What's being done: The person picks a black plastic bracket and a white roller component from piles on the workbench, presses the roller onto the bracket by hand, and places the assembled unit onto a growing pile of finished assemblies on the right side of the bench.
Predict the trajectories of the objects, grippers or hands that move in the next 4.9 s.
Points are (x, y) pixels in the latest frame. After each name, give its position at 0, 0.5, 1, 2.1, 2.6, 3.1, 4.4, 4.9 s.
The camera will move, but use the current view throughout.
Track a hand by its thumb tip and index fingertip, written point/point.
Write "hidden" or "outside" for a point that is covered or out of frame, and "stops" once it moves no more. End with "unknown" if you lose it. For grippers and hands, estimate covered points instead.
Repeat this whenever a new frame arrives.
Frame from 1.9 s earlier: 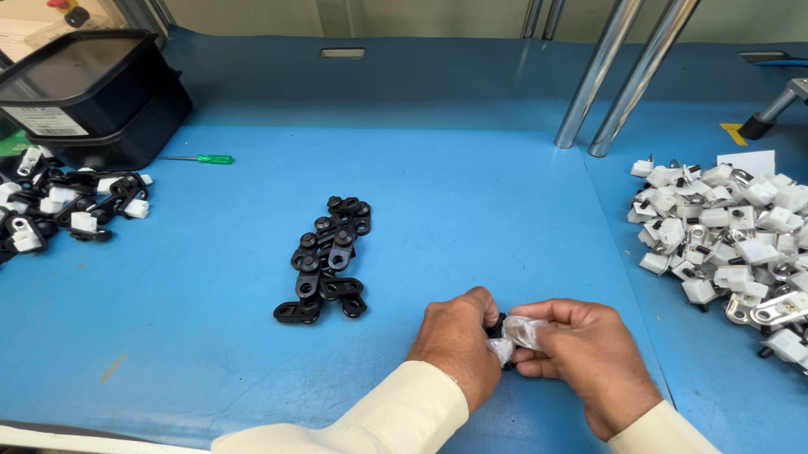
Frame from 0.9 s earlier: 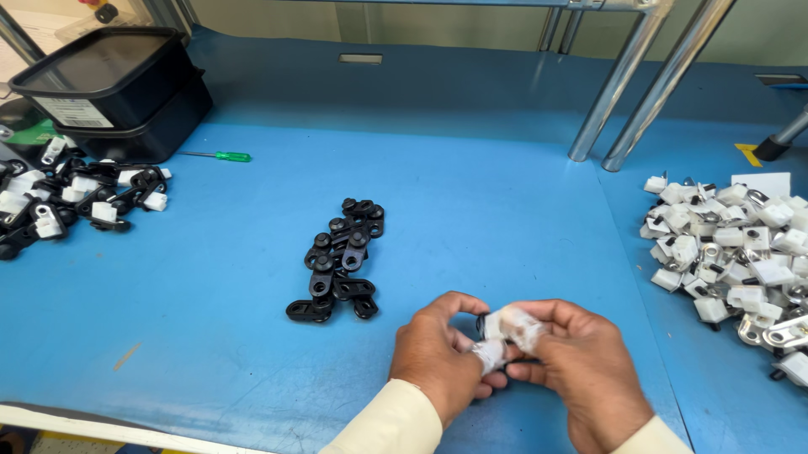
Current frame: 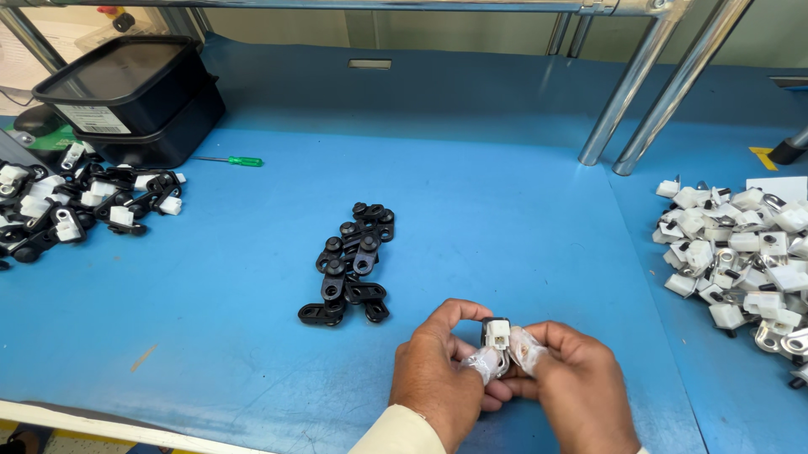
black plastic bracket: (487, 328) (494, 341) (487, 317) (484, 305) (501, 317) (503, 318) (523, 312) (523, 314)
white roller with metal tab: (499, 337) (487, 323) (495, 316) (496, 304) (514, 326) stops
left hand: (493, 355)/(490, 322) (483, 343)/(477, 311) (496, 328)/(487, 303) (499, 321)/(482, 300) (503, 325)/(503, 303) (505, 328)/(504, 302) (494, 348)/(498, 324) (505, 324)/(511, 335)
right hand: (526, 347)/(507, 343) (527, 335)/(510, 348) (532, 323)/(509, 338) (524, 323)/(509, 329) (544, 326)/(526, 328) (536, 324)/(524, 325) (545, 331)/(534, 320) (540, 330)/(534, 318)

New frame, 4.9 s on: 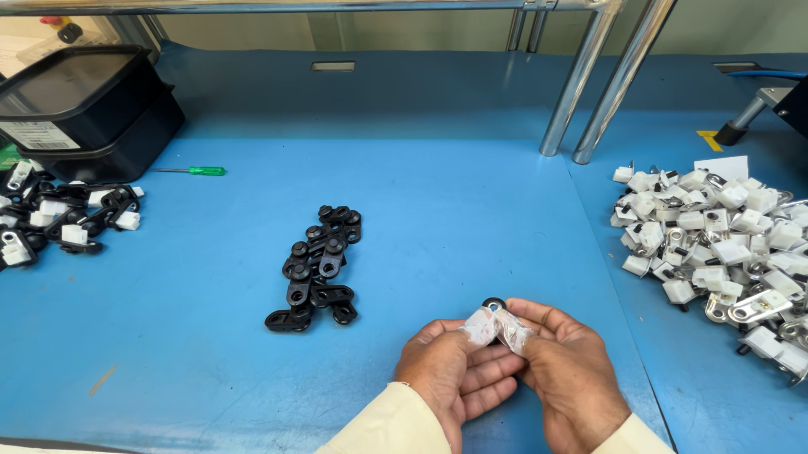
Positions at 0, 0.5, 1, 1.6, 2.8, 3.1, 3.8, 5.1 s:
black plastic bracket: (494, 305) (492, 319) (480, 299) (77, 233) (42, 243) stops
white roller with metal tab: (490, 315) (501, 315) (485, 306) (84, 237) (43, 234) stops
black plastic bracket: (298, 286) (298, 286) (298, 286) (298, 286) (340, 233) (468, 310) (477, 334) (466, 339)
left hand: (479, 317)/(487, 327) (510, 344)/(482, 299) (487, 319)/(474, 294) (104, 252)/(106, 233) (329, 236)/(344, 215) (454, 309)/(468, 286) (491, 328)/(485, 320) (457, 334)/(459, 326)
right hand: (514, 320)/(509, 308) (532, 320)/(514, 305) (516, 295)/(504, 294) (493, 324)/(481, 320) (656, 240)/(650, 210) (654, 207)/(637, 201) (650, 213)/(624, 201) (555, 292)/(559, 261)

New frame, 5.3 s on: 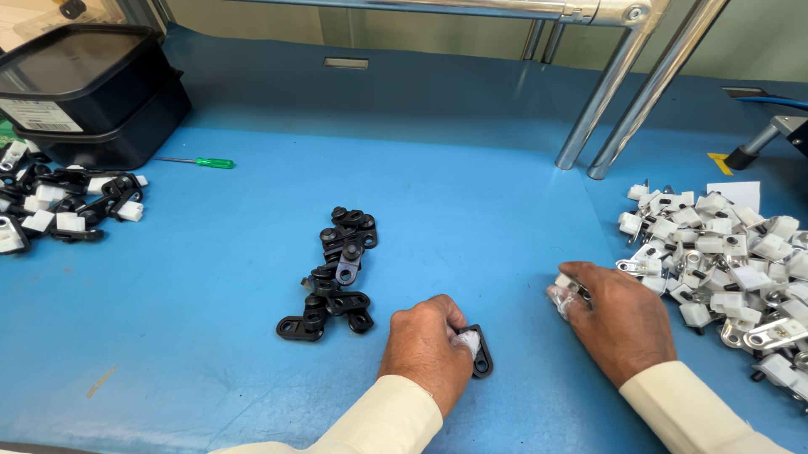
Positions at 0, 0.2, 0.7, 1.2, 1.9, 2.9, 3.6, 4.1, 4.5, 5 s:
black plastic bracket: (478, 352) (480, 352) (483, 353) (518, 360) (511, 355) (509, 356) (515, 369) stops
white roller with metal tab: (567, 284) (544, 306) (529, 318) (531, 344) (520, 350) (519, 351) (522, 351) (522, 350) (517, 358) (519, 347)
left hand: (460, 343)/(461, 333) (461, 345)/(459, 336) (462, 341)/(462, 339) (494, 340)/(491, 347) (495, 341)/(501, 348) (497, 357)/(495, 338) (498, 362)/(495, 353) (491, 360)/(489, 352) (499, 360)/(486, 359) (498, 354)/(495, 345)
right hand: (558, 296)/(567, 267) (548, 322)/(548, 288) (526, 330)/(528, 292) (537, 360)/(540, 333) (529, 367)/(523, 328) (522, 372)/(523, 336) (546, 379)/(532, 333) (547, 381)/(533, 334) (548, 387)/(519, 343) (524, 359)/(527, 333)

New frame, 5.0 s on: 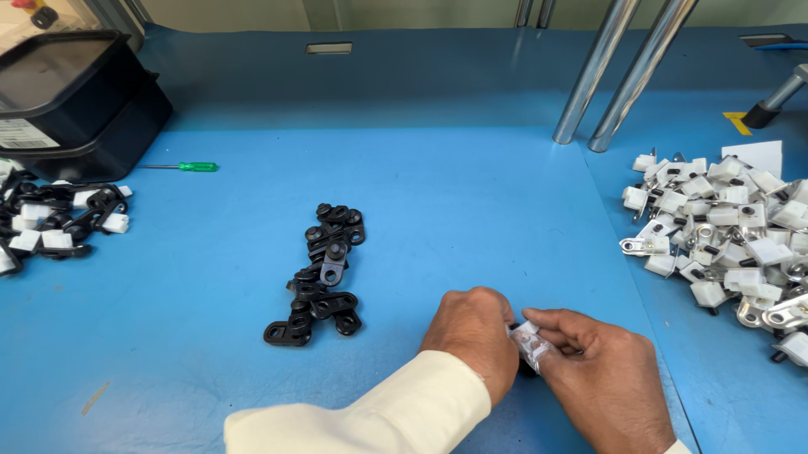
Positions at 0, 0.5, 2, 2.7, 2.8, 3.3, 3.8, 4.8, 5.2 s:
black plastic bracket: (520, 353) (520, 350) (517, 347) (519, 348) (514, 325) (503, 325) (501, 327) (484, 317) (514, 313)
white roller with metal tab: (525, 333) (528, 330) (520, 329) (524, 329) (525, 325) (518, 327) (515, 326) (494, 309) (506, 308)
left hand: (503, 342)/(500, 332) (503, 348)/(503, 326) (499, 338)/(494, 361) (504, 353)/(506, 346) (514, 352)/(506, 346) (502, 357)/(496, 349) (502, 347)/(502, 352) (480, 339)/(485, 297) (512, 344)/(503, 300)
right hand: (531, 345)/(534, 317) (550, 336)/(532, 315) (532, 331)/(523, 310) (538, 317)/(523, 317) (539, 318)/(527, 319) (522, 312)/(520, 328) (527, 317)/(513, 328) (539, 286)/(524, 311) (524, 318)/(518, 337)

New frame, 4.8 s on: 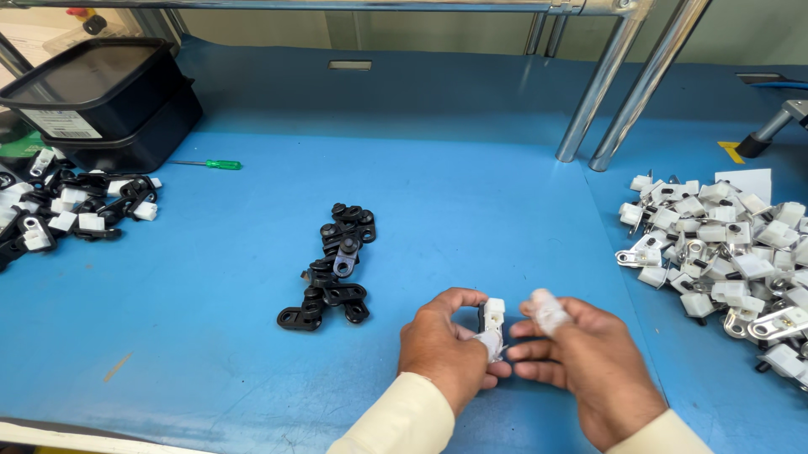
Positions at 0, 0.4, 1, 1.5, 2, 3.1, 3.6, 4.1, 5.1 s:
black plastic bracket: (484, 323) (513, 321) (497, 317) (511, 325) (524, 328) (515, 312) (516, 313) (522, 333) (507, 311)
white roller with metal tab: (494, 315) (506, 316) (501, 323) (502, 316) (512, 317) (511, 303) (524, 316) (521, 329) (513, 318)
left hand: (479, 343)/(485, 304) (509, 349)/(503, 308) (501, 353)/(498, 308) (501, 342)/(496, 306) (517, 340)/(510, 311) (507, 325)/(504, 292) (517, 341)/(524, 297) (518, 321)/(522, 309) (500, 325)/(509, 301)
right hand: (538, 296)/(523, 320) (523, 328)/(516, 346) (542, 354)/(521, 329) (539, 318)/(516, 337) (549, 325)/(520, 346) (562, 322)/(528, 328) (557, 344)/(538, 347) (576, 329)/(541, 341) (557, 323)/(542, 329)

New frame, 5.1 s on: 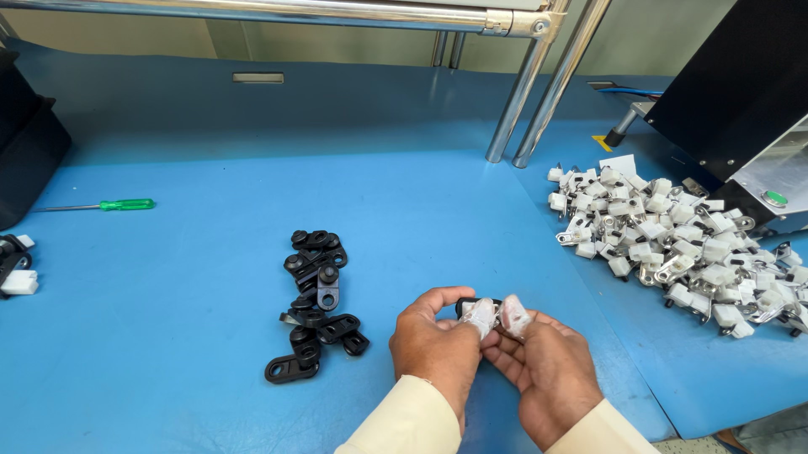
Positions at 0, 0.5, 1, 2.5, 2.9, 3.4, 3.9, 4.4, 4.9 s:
black plastic bracket: (470, 306) (485, 308) (489, 305) (478, 309) (478, 320) (474, 317) (469, 324) (480, 342) (405, 307)
white roller with metal tab: (476, 311) (487, 314) (483, 310) (474, 311) (466, 317) (483, 322) (477, 322) (472, 325) (401, 295)
left hand: (471, 321)/(472, 297) (479, 319)/(472, 303) (471, 320)/(473, 313) (460, 328)/(463, 289) (459, 322)/(462, 295) (480, 336)/(470, 308) (477, 334)/(470, 308) (453, 345)/(463, 309) (385, 298)/(390, 275)
right hand: (512, 307)/(499, 315) (515, 313)/(502, 319) (513, 315)/(497, 320) (508, 327)/(490, 327) (494, 345)/(484, 343) (501, 318)/(492, 329) (500, 326)/(487, 330) (511, 317)/(497, 325) (486, 344)/(470, 335)

